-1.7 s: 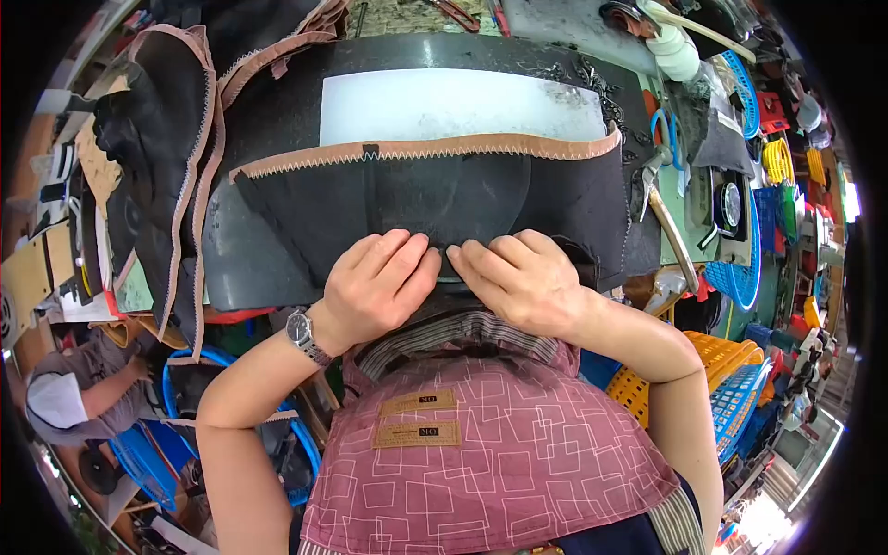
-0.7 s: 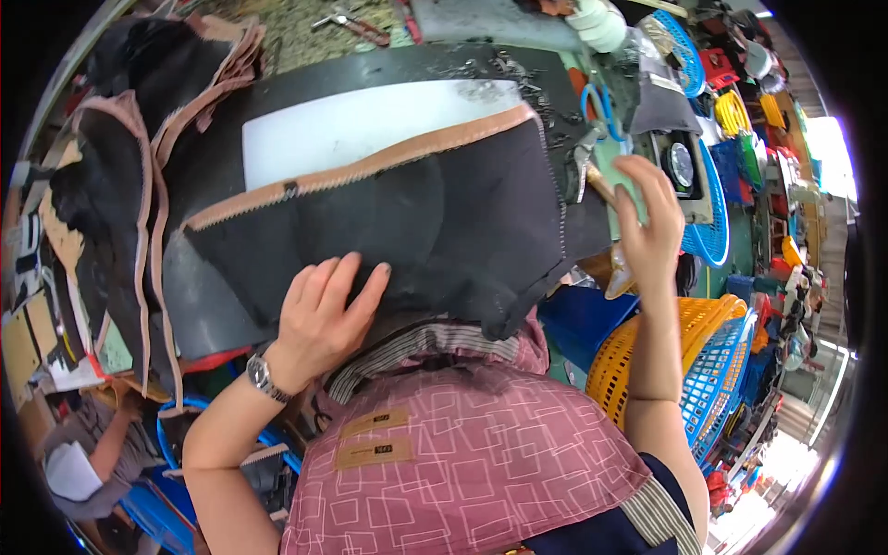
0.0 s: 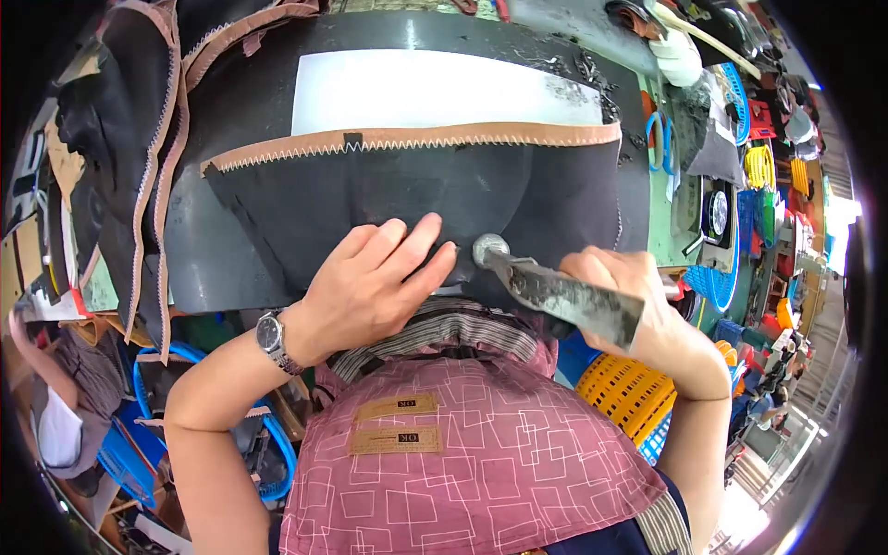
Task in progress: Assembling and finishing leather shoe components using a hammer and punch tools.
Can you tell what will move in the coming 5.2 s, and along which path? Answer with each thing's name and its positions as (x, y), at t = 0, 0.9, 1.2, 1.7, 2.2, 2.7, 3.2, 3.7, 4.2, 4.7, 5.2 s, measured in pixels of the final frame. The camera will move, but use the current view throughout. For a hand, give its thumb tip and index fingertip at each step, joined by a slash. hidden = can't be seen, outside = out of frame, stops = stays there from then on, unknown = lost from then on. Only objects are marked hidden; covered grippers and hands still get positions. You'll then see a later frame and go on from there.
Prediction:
black leather shoe upper with tan trim: (423, 201) (415, 199) (403, 195) (409, 198) (406, 197) (380, 198) (404, 198) (475, 149) (345, 148) (46, 193) (66, 208)
wooden-handled hammer: (569, 289) (525, 177) (497, 219) (551, 276) (534, 273) (419, 177) (521, 250) (686, 211) (666, 195) (662, 231) (662, 231)
left hand: (410, 278)/(449, 251) (407, 275)/(435, 250) (407, 271)/(423, 250) (397, 285)/(420, 258) (403, 294)/(412, 259) (396, 279)/(406, 261) (404, 272)/(396, 275) (396, 156)/(383, 151) (338, 87)/(328, 83) unknown
right hand: (562, 304)/(571, 278) (515, 204)/(542, 194) (499, 251)/(536, 223) (543, 288)/(556, 261) (521, 286)/(539, 262) (426, 208)/(471, 183) (499, 276)/(495, 254) (681, 213)/(691, 199) (664, 206)/(679, 187) (373, 34)/(374, 25) outside

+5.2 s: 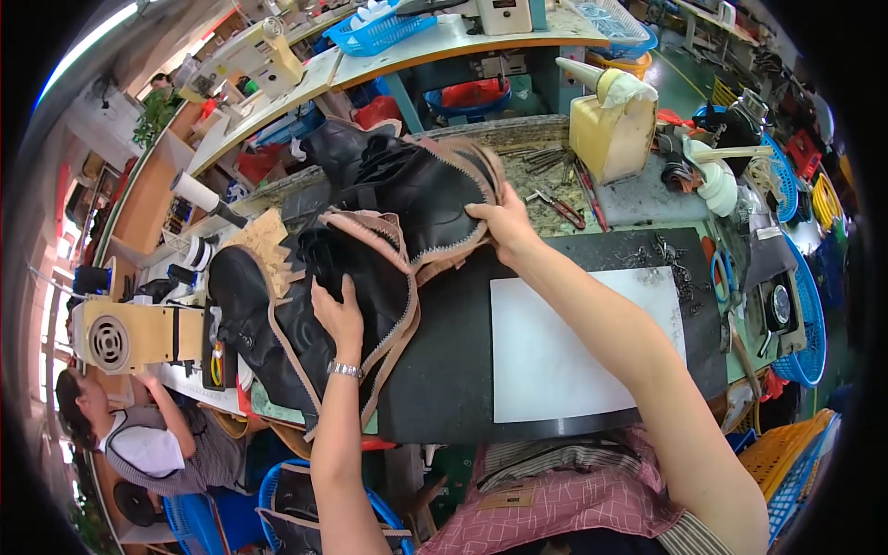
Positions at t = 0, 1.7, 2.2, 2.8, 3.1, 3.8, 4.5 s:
black leather shoe upper with scalloped edge and strap: (416, 191) (442, 234) (624, 403) (594, 363) (595, 352) (585, 349) (606, 362)
left hand: (347, 276)/(318, 270) (378, 213)/(379, 119) (622, 361)/(631, 342) (587, 401)/(610, 379) (588, 398)/(600, 380) (590, 397)/(600, 378) (573, 274)/(560, 261)
right hand: (468, 207)/(477, 180) (478, 225)/(466, 205) (679, 378)/(672, 321) (644, 376)/(644, 358) (642, 351)/(640, 333) (639, 373)/(630, 354) (636, 380)/(620, 353)

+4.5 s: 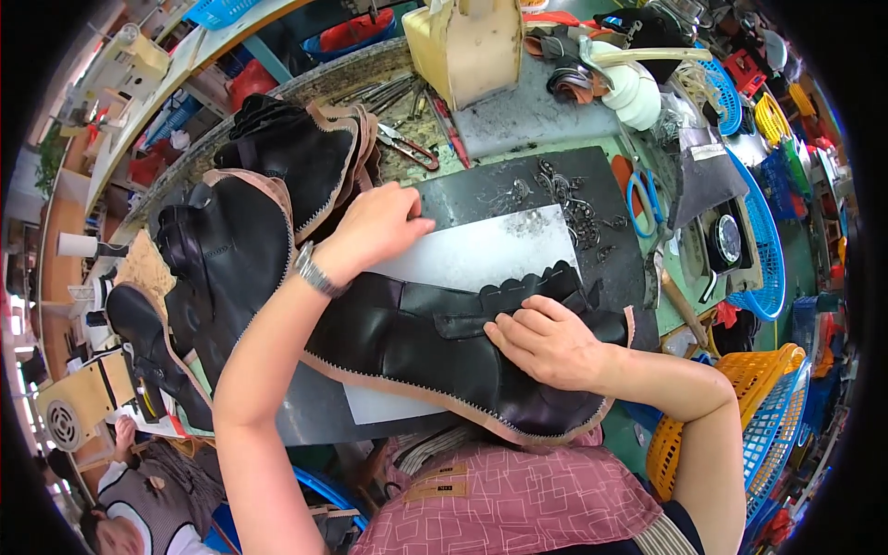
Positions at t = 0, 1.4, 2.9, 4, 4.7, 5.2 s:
wooden-handled hammer: (676, 296) (676, 296) (676, 296) (737, 259) (561, 344) (563, 337)
black leather shoe upper with scalloped edge and strap: (465, 347) (419, 346) (463, 356) (463, 407) stops
stack of black leather uppers with tan trim: (302, 155) (278, 155) (291, 169) stops
thin metal hole punch: hidden hidden (440, 327) (471, 323) (432, 313) (443, 314)
left hand: (425, 229)/(410, 215) (315, 201)/(324, 188) (456, 337)/(455, 327) (480, 331)/(471, 331) (447, 311)/(443, 314) (458, 320)/(452, 319)
right hand: (521, 353)/(491, 327) (527, 359)/(498, 344) (517, 363)/(494, 342) (709, 295)/(702, 272) (563, 379)/(588, 361) (570, 372)/(595, 355)

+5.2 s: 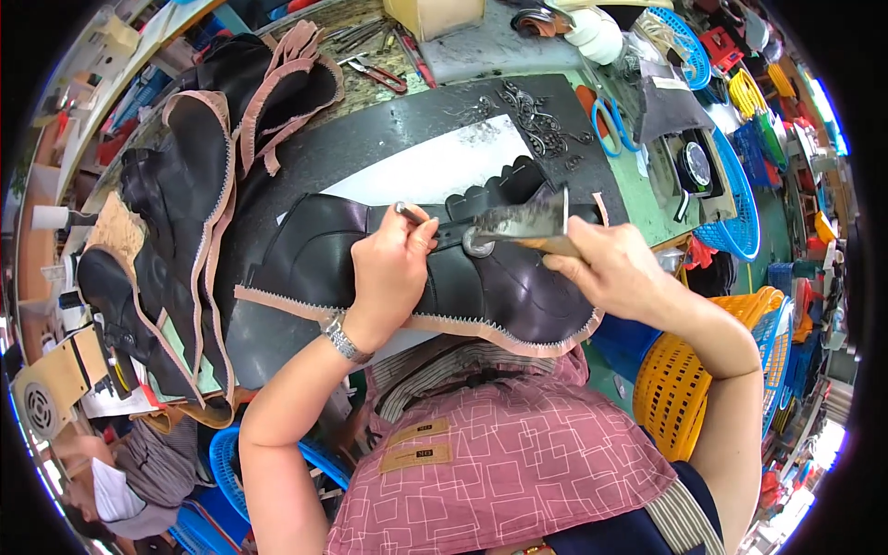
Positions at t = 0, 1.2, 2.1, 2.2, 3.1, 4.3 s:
wooden-handled hammer: (538, 233) (528, 244) (522, 252) (522, 252) (518, 244) (653, 197)
thin metal hole punch: (413, 218) (412, 213) (382, 220) (382, 221) (379, 217) (360, 154)
left hand: (429, 222)/(423, 223) (425, 215)/(420, 220) (394, 218)/(397, 224) (394, 218)/(396, 223) (389, 213)/(388, 222) (356, 126)/(343, 119)
right hand: (550, 265)/(574, 248) (534, 273)/(558, 256) (534, 281)/(556, 260) (532, 282)/(554, 261) (526, 272)/(545, 257) (576, 160)/(579, 146)

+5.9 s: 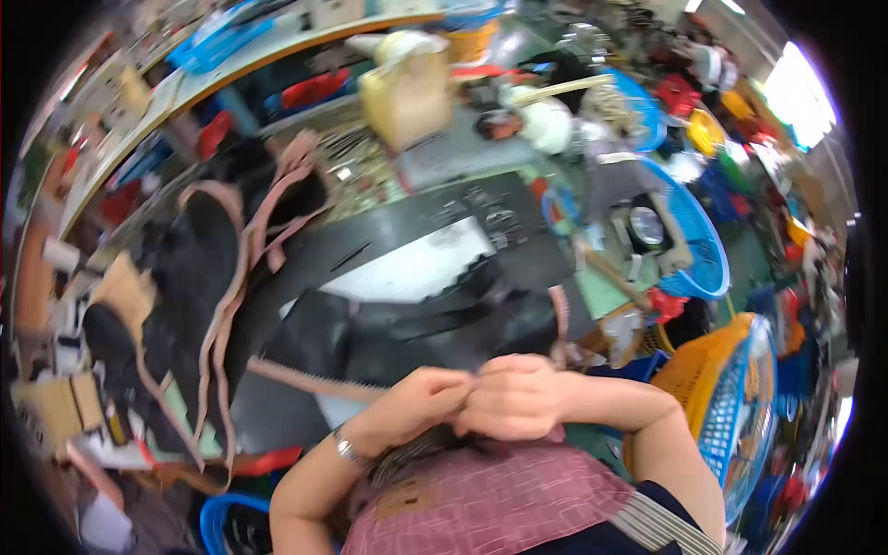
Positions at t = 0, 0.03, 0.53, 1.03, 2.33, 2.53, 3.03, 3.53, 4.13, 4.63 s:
black leather shoe upper with scalloped edge and strap: (416, 333) (416, 333) (416, 333) (416, 333) (416, 333) (413, 349) (404, 365) (391, 376) (396, 382) (422, 386)
small metal buckle ornament: hidden hidden hidden (473, 367) (454, 402) (431, 366) (425, 352) (419, 363) (427, 368) (436, 376)
left hand: (473, 381)/(487, 393) (471, 388)/(488, 398) (466, 417)/(471, 420) (442, 367)/(455, 341) (442, 389)/(445, 393) (384, 333)/(376, 285) (383, 350)/(388, 333) (393, 363)/(404, 350) (405, 372)/(416, 357) (422, 381)/(408, 368)
right hand: (478, 410)/(473, 407) (478, 418)/(471, 416) (477, 438)/(478, 444) (476, 374)/(485, 359) (463, 409)/(435, 408) (435, 364)/(439, 354) (434, 352)/(436, 345) (431, 363)/(429, 354) (440, 361)/(439, 359) (449, 375)/(457, 352)

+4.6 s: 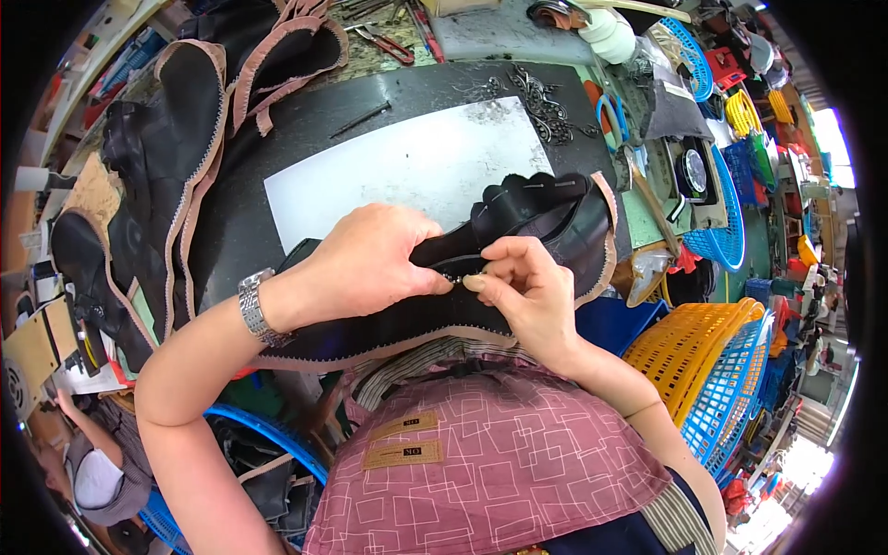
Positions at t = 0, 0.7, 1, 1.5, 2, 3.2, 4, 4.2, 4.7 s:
black leather shoe upper with scalloped edge and strap: (444, 291) (451, 293) (452, 295) (450, 300) (452, 307) (459, 294) (459, 295) stops
left hand: (441, 284)/(422, 265) (452, 293)/(431, 274) (453, 297)/(435, 290) (447, 279)/(425, 287) (460, 297)/(445, 285) (449, 284)/(433, 276) (449, 282)/(426, 274) (450, 287)/(426, 271) (455, 288)/(456, 245)
right hand: (472, 279)/(486, 252) (485, 277)/(496, 275) (485, 285)/(496, 283) (479, 289)/(489, 285) (482, 285)/(487, 275) (470, 280)/(474, 247) (471, 278)/(475, 266) (470, 280)/(479, 268) (471, 277)/(482, 242)

